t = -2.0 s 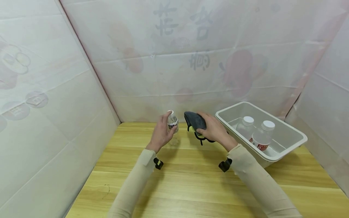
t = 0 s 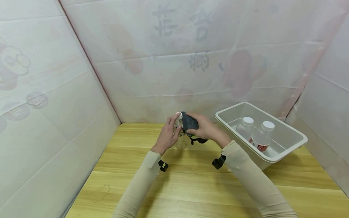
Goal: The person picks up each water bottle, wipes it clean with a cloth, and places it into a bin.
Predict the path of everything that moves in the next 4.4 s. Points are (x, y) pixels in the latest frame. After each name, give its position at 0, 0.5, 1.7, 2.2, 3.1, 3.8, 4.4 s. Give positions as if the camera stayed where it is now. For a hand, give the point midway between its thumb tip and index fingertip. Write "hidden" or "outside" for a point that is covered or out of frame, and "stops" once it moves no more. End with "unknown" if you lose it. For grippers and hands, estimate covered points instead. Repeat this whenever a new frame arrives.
dark gray and yellow-green cloth: (191, 125) (191, 127) (190, 129) (190, 130) (191, 138) (191, 142) (191, 144)
right hand: (191, 122) (190, 123) (190, 124) (191, 125) (192, 132) (192, 136) (192, 139)

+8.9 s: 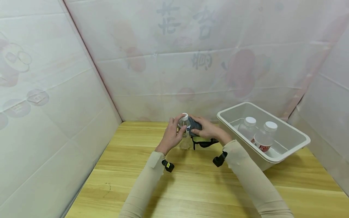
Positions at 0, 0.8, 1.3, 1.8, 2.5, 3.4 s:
dark gray and yellow-green cloth: (197, 129) (197, 136) (196, 139) (195, 142) (199, 136) (202, 122)
right hand: (195, 123) (193, 132) (196, 133) (193, 137) (198, 131) (204, 117)

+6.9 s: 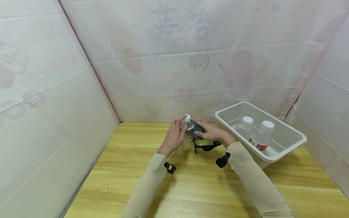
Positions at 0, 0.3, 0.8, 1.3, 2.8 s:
dark gray and yellow-green cloth: (198, 133) (199, 137) (199, 140) (199, 144) (199, 145)
right hand: (198, 126) (198, 130) (198, 133) (197, 136) (200, 137)

